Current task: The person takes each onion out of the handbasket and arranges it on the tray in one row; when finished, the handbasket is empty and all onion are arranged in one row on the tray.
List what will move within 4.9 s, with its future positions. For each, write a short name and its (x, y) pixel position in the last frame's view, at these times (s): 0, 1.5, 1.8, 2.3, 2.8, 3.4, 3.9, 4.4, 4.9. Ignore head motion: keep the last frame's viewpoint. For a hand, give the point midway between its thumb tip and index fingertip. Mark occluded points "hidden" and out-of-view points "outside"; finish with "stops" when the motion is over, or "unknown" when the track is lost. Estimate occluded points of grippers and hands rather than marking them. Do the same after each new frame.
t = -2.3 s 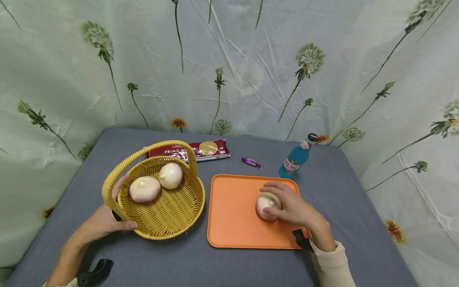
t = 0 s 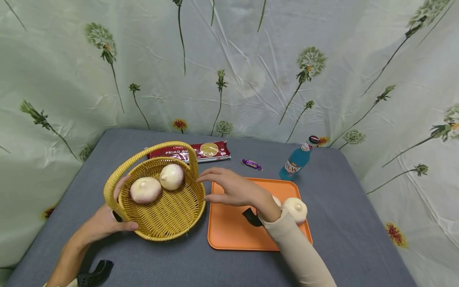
white and purple onion: (171, 177) (170, 178) (170, 178) (170, 179) (170, 181) (170, 181) (167, 179) (166, 185) (169, 191)
right hand: (198, 191) (155, 184) (156, 183) (158, 178) (161, 177) (160, 178) (157, 179) (158, 182) (161, 189)

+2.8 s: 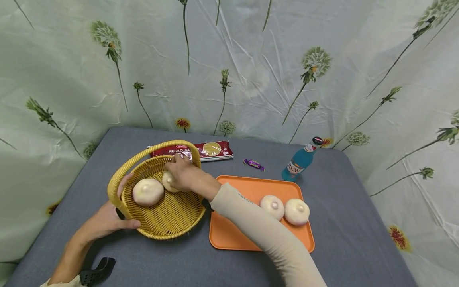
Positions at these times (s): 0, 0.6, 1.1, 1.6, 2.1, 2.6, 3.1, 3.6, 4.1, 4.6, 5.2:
white and purple onion: (173, 179) (172, 180) (170, 178) (169, 184) (172, 190) (184, 190) (194, 191) (212, 188) (226, 191) (236, 193) (244, 203)
right hand: (163, 176) (163, 176) (160, 178) (161, 181) (164, 188) (175, 190) (189, 191) (207, 189) (222, 192) (232, 193) (238, 200)

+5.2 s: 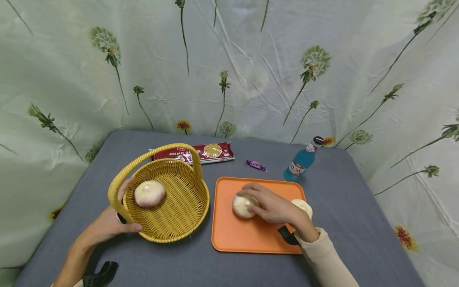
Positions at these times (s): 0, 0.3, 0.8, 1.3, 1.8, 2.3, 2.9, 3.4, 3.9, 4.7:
right hand: (239, 202) (241, 203) (243, 207) (245, 209) (244, 207) (239, 200) (219, 195) (192, 196) (171, 194) (152, 190)

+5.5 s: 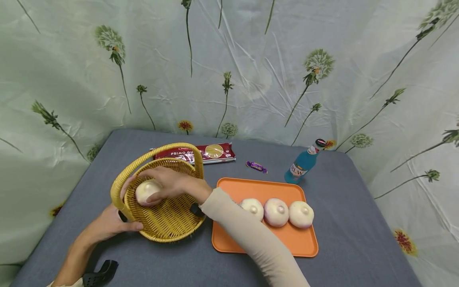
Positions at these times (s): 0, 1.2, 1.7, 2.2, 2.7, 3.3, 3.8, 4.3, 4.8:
white and purple onion: (150, 193) (151, 194) (159, 193) (166, 192) (173, 191) (195, 192) (211, 190) (224, 193) (230, 197)
right hand: (139, 189) (144, 195) (153, 193) (160, 191) (167, 191) (191, 193) (208, 192) (222, 195) (227, 199)

